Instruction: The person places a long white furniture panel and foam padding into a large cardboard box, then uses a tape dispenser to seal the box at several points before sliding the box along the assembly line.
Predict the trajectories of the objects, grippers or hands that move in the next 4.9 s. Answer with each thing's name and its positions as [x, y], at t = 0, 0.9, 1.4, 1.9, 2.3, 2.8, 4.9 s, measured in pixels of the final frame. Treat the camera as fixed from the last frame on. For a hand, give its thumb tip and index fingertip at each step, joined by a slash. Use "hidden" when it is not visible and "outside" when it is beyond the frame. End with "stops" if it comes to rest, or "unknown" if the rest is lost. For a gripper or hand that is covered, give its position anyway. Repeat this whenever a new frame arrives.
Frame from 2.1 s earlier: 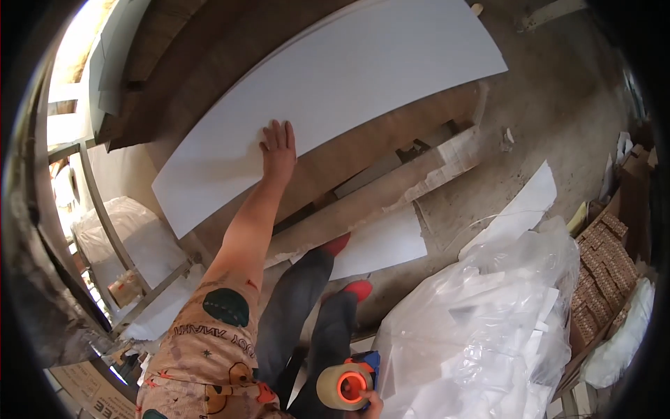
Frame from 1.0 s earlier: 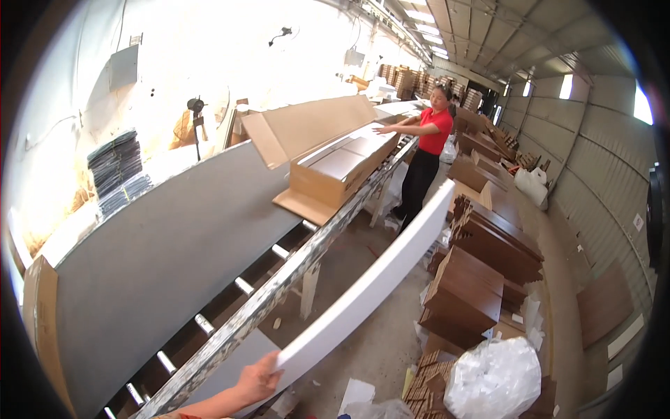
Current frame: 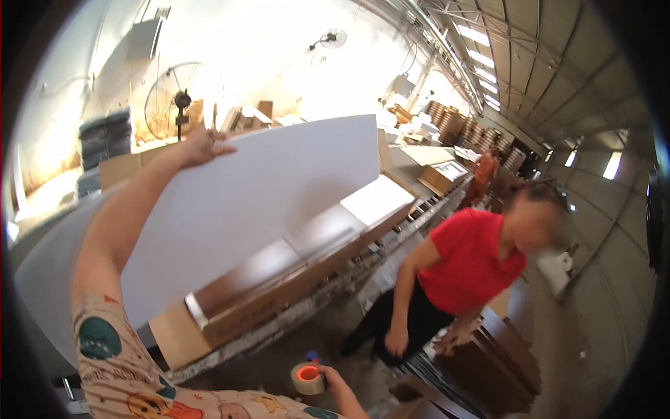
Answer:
long white foam sheet: [220, 215] [318, 203] [343, 215] [334, 226] [335, 239] [334, 234] [324, 229]
blue and orange tape dispenser: [309, 375] [387, 291] [425, 209] [391, 192] [398, 195] [393, 178] hidden
long GARVEE cardboard box: [288, 278] [288, 278] [288, 278] [288, 278] [288, 278] [288, 278] [319, 231]
left hand: [239, 147]/[230, 138] [302, 183]/[294, 185] [354, 192]/[346, 180] [369, 205]/[358, 194] [372, 204]/[360, 193] [372, 203]/[359, 192] [361, 207]/[354, 204]
right hand: [320, 371]/[315, 370] [392, 300]/[385, 301] [429, 225]/[427, 226] [391, 202]/[382, 203] [397, 209]/[388, 218] [393, 189]/[383, 191] [400, 201]/[397, 198]

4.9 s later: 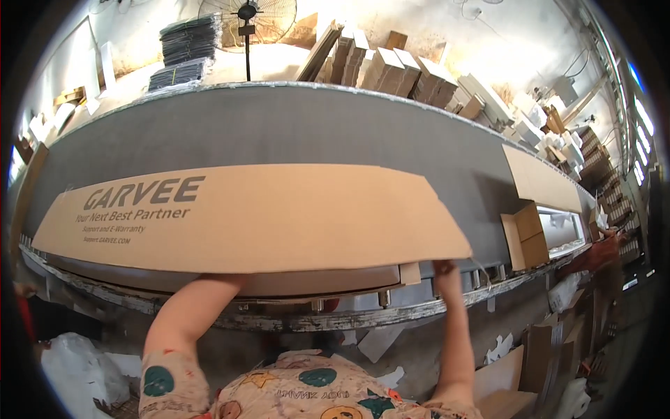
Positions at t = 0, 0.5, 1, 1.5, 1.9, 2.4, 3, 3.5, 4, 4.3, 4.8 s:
long GARVEE cardboard box: [262, 230] [252, 239] [156, 228] [157, 222] [169, 214] [128, 225] [189, 227] [189, 227] [172, 236] [171, 237] [203, 233]
left hand: [305, 243]/[300, 229] [212, 268]/[210, 250] [130, 248]/[123, 230] [117, 239]/[113, 231] [91, 262]/[83, 266] [85, 239]/[77, 234] [161, 283]/[160, 273] [208, 288]/[198, 268] [199, 292]/[190, 283] [216, 292]/[206, 265] [207, 295]/[198, 270]
right hand: [441, 265]/[440, 256] [330, 278]/[331, 259] [342, 256]/[342, 238] [338, 249]/[339, 232] [336, 253]/[336, 236] [318, 250]/[320, 233] [286, 252]/[287, 237] [220, 286]/[194, 248] [251, 291]/[226, 264] [232, 259]/[222, 239] [223, 176]/[231, 174]

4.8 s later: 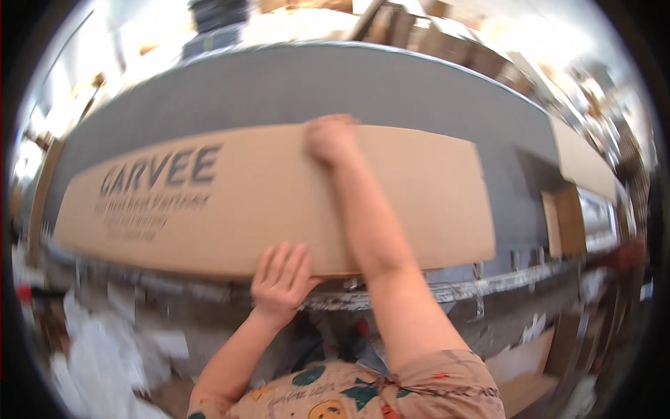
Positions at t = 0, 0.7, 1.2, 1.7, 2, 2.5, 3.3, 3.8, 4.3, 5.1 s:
blue and orange tape dispenser: hidden hidden hidden [441, 297] [396, 367] [353, 239] [335, 294] [295, 305] [222, 343] [146, 234]
long GARVEE cardboard box: [283, 204] [310, 209] [264, 176] stops
scrap strip of clear tape: [478, 288] [441, 242] [429, 247] hidden hidden hidden hidden hidden hidden hidden
left hand: [315, 283]/[307, 254] [298, 268]/[298, 231] [287, 269]/[279, 230] [292, 265]/[288, 233] [293, 266]/[293, 241] [283, 267]/[289, 246] [299, 253]/[307, 232] [194, 261]/[178, 226] [137, 279]/[130, 265] [130, 257]/[124, 252]
right hand: [314, 134]/[319, 133] [458, 242]/[457, 233] [388, 206]/[392, 201] [444, 312]/[438, 295] [389, 381]/[394, 362] [303, 256]/[338, 225] [305, 281]/[320, 271] [277, 302]/[287, 288] [221, 345]/[219, 335] [132, 234]/[138, 224]

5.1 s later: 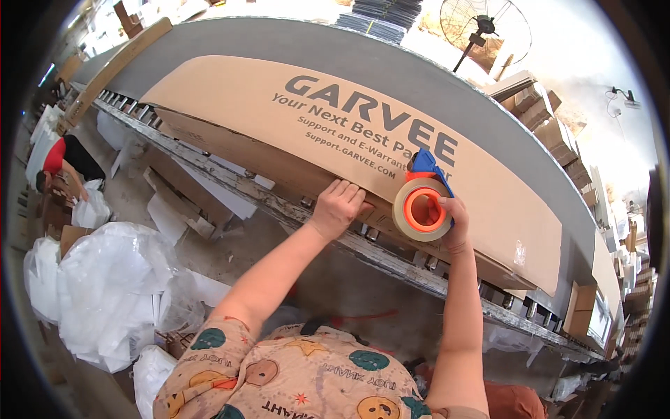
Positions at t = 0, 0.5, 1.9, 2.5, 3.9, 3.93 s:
blue and orange tape dispenser: [424, 201] [431, 200] [382, 283] [356, 107] [334, 101] [334, 101]
left hand: [365, 206]/[360, 196] [386, 214]/[395, 185] [415, 225]/[441, 190] [233, 150]/[222, 126] [209, 139]/[205, 122] [209, 140]/[204, 122]
right hand: [447, 201]/[431, 190] [458, 205]/[440, 196] [368, 269]/[379, 252] [370, 86]/[371, 92] [269, 134]/[250, 120] [268, 135]/[250, 121]

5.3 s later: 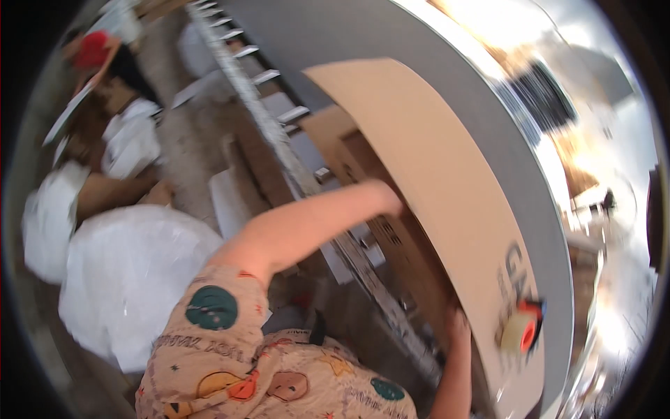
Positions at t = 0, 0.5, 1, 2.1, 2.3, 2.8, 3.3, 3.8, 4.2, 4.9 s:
blue and orange tape dispenser: [522, 328] [522, 328] [522, 328] [475, 327] [510, 290] [408, 316] [342, 301] [309, 189] [313, 202] [381, 213]
long GARVEE cardboard box: [445, 220] [453, 243] [470, 249] [434, 187] stops
left hand: [386, 197]/[394, 192] [416, 268]/[420, 258] [439, 274]/[482, 257] [441, 296]/[464, 282] [437, 289]/[458, 282] [447, 283]/[470, 286] [343, 142]/[361, 113] [337, 137]/[350, 123] [365, 166]/[394, 144] [371, 166]/[377, 183]
right hand: [446, 303]/[450, 289] [409, 322]/[410, 303] [433, 288]/[447, 261] [498, 334]/[499, 318] [531, 263]/[521, 284] [417, 294]/[424, 289] [342, 289]/[363, 275] [302, 176]/[342, 185] [318, 189]/[339, 187] [376, 249]/[396, 203]

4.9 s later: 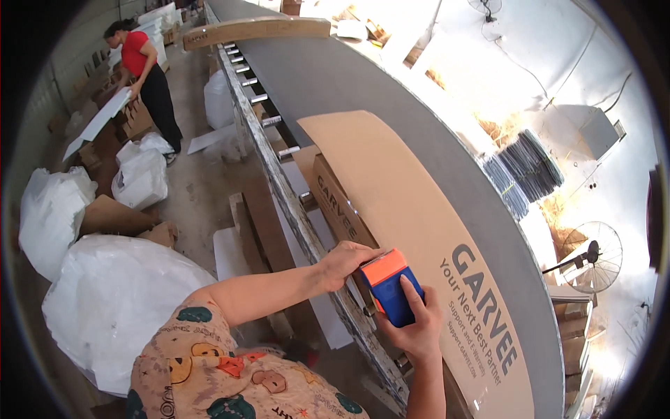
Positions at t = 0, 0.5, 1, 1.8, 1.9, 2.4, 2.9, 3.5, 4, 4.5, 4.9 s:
blue and orange tape dispenser: [392, 288] [354, 216] [341, 237] outside outside outside [505, 363] [504, 352] stops
long GARVEE cardboard box: [424, 251] [424, 251] [424, 251] [424, 251] [424, 251] [424, 251] [442, 306] [477, 369] [484, 381] [497, 391] [497, 391]
left hand: [382, 249]/[384, 262] [328, 157]/[322, 143] [323, 151]/[300, 127] outside outside outside [396, 308]/[421, 277] outside/[498, 413] [474, 416]/[487, 404] [459, 414]/[488, 399] [455, 414]/[486, 399]
right hand: [382, 314]/[401, 280] [337, 235]/[350, 220] [352, 256]/[349, 244] outside outside outside [524, 353]/[514, 347] [522, 376]/[522, 367] [486, 404]/[482, 392] [493, 397]/[490, 398] [503, 391]/[502, 392]

